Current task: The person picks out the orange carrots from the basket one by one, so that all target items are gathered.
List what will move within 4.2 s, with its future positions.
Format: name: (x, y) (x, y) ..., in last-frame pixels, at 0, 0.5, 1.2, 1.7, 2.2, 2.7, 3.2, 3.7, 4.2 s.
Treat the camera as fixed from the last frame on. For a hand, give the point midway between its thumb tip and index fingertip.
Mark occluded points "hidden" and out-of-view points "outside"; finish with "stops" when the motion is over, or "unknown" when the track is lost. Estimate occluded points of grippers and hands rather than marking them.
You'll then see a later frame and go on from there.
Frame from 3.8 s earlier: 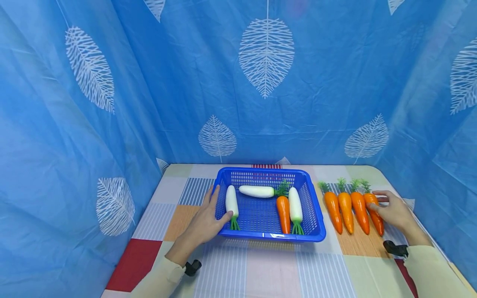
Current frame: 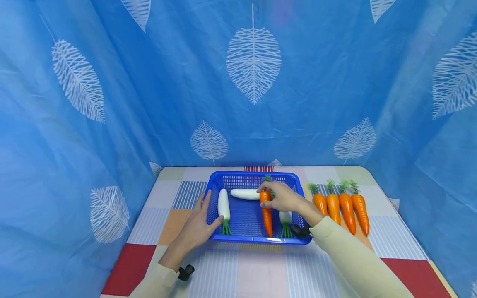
orange toy carrot: (266, 210) (273, 205) (286, 198) (300, 198) (319, 201) (342, 203) (369, 206) (379, 210) (375, 211)
right hand: (261, 200) (267, 193) (281, 185) (295, 184) (312, 186) (335, 187) (371, 191) (381, 196) (377, 199)

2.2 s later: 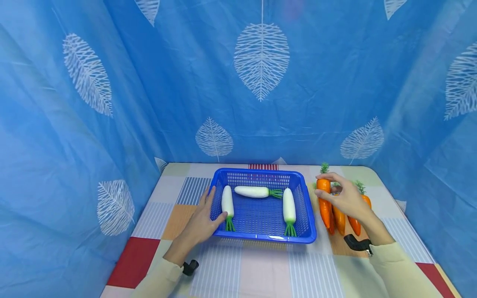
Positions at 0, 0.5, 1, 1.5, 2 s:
orange toy carrot: (325, 200) (347, 203) (376, 207) (385, 211) (381, 212)
right hand: (318, 185) (341, 186) (378, 192) (388, 197) (384, 200)

